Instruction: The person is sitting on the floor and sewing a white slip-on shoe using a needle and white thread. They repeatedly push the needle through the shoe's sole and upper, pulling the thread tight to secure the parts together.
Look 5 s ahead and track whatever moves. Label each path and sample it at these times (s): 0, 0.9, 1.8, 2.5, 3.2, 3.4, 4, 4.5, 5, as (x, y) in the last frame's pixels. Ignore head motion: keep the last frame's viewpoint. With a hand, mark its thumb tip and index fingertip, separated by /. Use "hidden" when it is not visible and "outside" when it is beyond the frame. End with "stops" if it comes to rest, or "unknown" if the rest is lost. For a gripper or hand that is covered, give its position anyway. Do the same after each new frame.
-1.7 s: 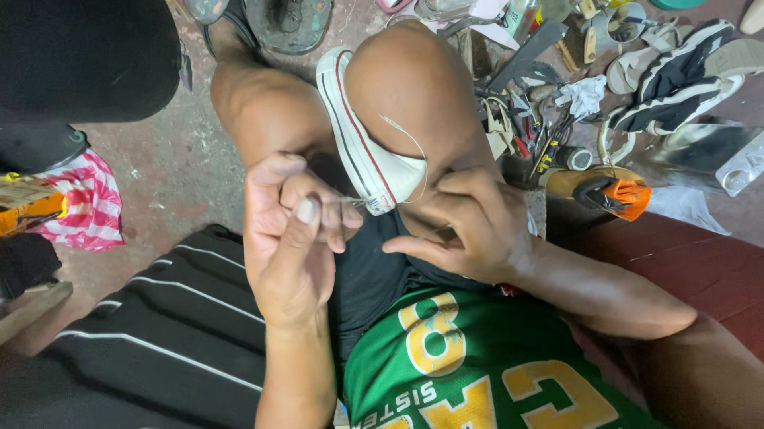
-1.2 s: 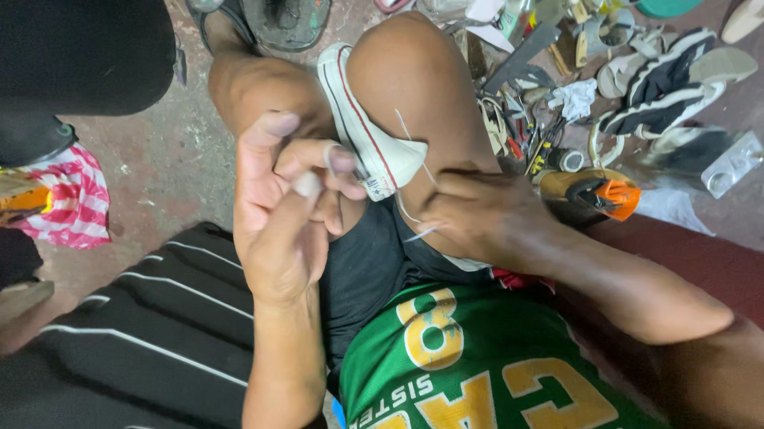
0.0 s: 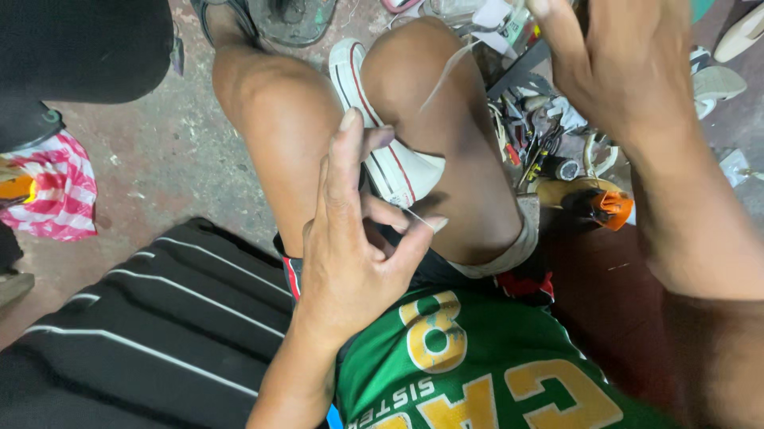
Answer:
white slip-on shoe with red stripe: (380, 137) (368, 118) (382, 113) (381, 110) (375, 116) (382, 117) (369, 119) (358, 114) (359, 110)
white thread: (415, 216) (396, 184) (404, 176) (402, 176) (384, 187) (321, 193) (309, 161) (303, 154) (285, 171)
sewing awl needle with handle: hidden (447, 170) (458, 155) (457, 156) hidden hidden hidden hidden hidden
left hand: (433, 224)/(339, 109) (377, 189)/(363, 162) (366, 178)/(352, 165) (395, 174)/(381, 161) (383, 208)/(355, 200) (292, 196)/(256, 234) (377, 203)/(359, 166) (371, 198)/(349, 211) (306, 200)/(316, 220)
right hand: (554, 32)/(554, 27) (395, 196)/(396, 142) (409, 195)/(411, 137) (408, 193)/(409, 139) (394, 201)/(393, 154) (394, 198)/(398, 156) (400, 218)/(389, 139) (412, 187)/(370, 169) (406, 182)/(397, 170)

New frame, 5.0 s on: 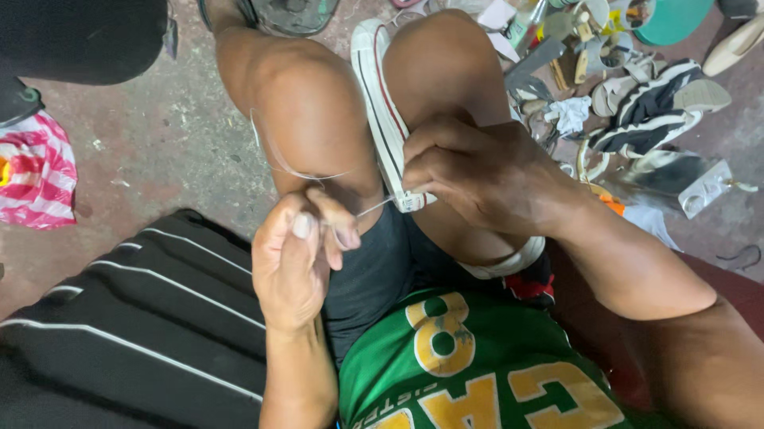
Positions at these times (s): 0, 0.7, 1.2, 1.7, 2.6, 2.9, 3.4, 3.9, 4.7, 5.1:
white slip-on shoe with red stripe: (382, 119) (391, 147) (399, 154) (395, 151) (408, 178) (388, 142) (403, 132) (392, 125) (403, 141) (413, 134)
white thread: (304, 176) (338, 194) (331, 193) (329, 194) (328, 194) (334, 190) (322, 175) (369, 199) (310, 194) (490, 163)
sewing awl needle with handle: hidden (372, 105) (373, 119) (380, 129) (372, 164) (440, 164) (457, 171) (473, 178) (484, 179) (479, 179)
left hand: (325, 208)/(332, 228) (386, 214)/(371, 195) (384, 215)/(372, 201) (378, 215)/(368, 202) (381, 213)/(367, 196) (389, 212)/(373, 191) (402, 206)/(375, 203) (408, 206)/(362, 213) (422, 228)/(378, 197) (448, 218)/(405, 190)
right hand: (423, 192)/(418, 181) (414, 116)/(378, 97) (405, 110)/(383, 114) (411, 137)/(405, 117) (392, 157)/(397, 144) (451, 191)/(438, 177) (452, 186)/(465, 203) (429, 183)/(446, 194) (488, 162)/(484, 180) (545, 164)/(521, 165)

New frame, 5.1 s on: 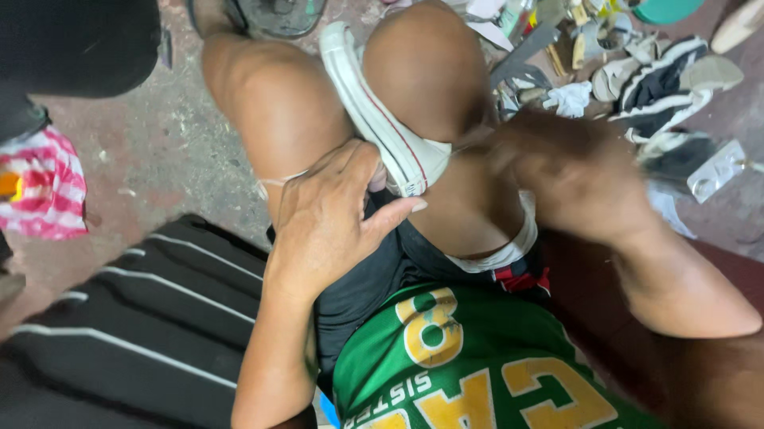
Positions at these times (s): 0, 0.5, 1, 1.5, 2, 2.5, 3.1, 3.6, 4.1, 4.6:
white slip-on shoe with red stripe: (376, 119) (376, 110) (371, 109) (355, 105) (321, 140) (311, 149) (307, 153) (309, 164) (343, 143) (349, 137)
white thread: (460, 147) (492, 92) (486, 93) (461, 74) (259, 202) (380, 104) (380, 104) (380, 104) (412, 88) (356, 203)
sewing awl needle with handle: (449, 163) (444, 164) (444, 165) (432, 169) (468, 163) (490, 157) (469, 161) (445, 178) (448, 177) (409, 180)
left hand: (419, 204)/(374, 178) (423, 202)/(377, 177) (409, 196)/(383, 163) (407, 190)/(370, 160) (425, 200)/(385, 168) (422, 213)/(376, 181) (414, 218)/(367, 186) (386, 223)/(346, 196) (358, 212)/(345, 200) (323, 197)/(337, 195)
right hand: (517, 146)/(494, 148) (459, 188)/(430, 170) (472, 205)/(431, 170) (457, 205)/(414, 171) (486, 169)/(452, 159) (474, 165)/(453, 164) (461, 166)/(451, 167) (425, 188)/(427, 189) (438, 185)/(425, 175) (423, 185)/(416, 174)

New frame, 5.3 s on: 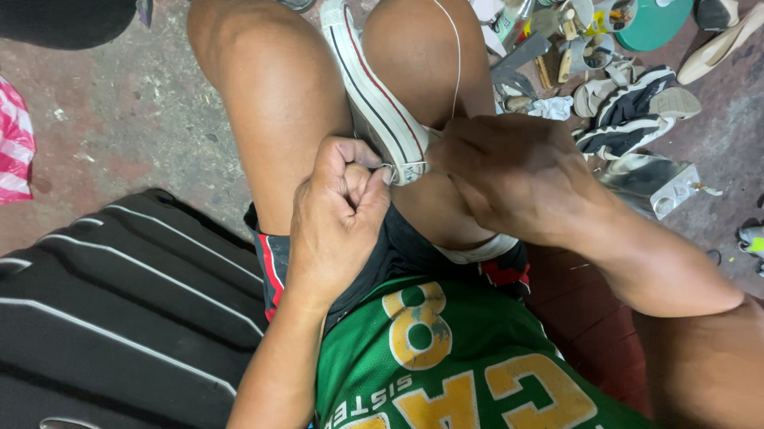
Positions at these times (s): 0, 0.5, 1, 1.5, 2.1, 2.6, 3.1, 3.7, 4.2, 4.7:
white slip-on shoe with red stripe: (375, 101) (365, 108) (373, 115) (390, 113) (422, 83) (416, 91) (415, 92) (403, 91) (403, 91) (395, 88)
white thread: (389, 170) (393, 177) (447, 77) (450, 89) (470, 67) (473, 72) (474, 71) (458, 71) (461, 183) (387, 178)
sewing awl needle with handle: (424, 162) (416, 166) (450, 150) (464, 147) (471, 136) (455, 132) (453, 134) (438, 123) (547, 183) hidden
left hand: (384, 174)/(367, 166) (387, 175)/(370, 172) (393, 177)/(377, 166) (415, 188)/(376, 128) (426, 177)/(418, 160) (384, 151)/(379, 145) (399, 162)/(394, 146) (361, 163)/(356, 154) (397, 194)/(384, 119) (429, 212)/(340, 101)
right hand: (456, 165)/(441, 157) (428, 176)/(448, 161) (431, 179)/(493, 151) (480, 148)/(528, 138) (458, 153)/(520, 145) (447, 140)/(503, 129) (455, 138)/(513, 138) (438, 187)/(432, 107) (500, 204)/(507, 200) (415, 153)/(430, 144)

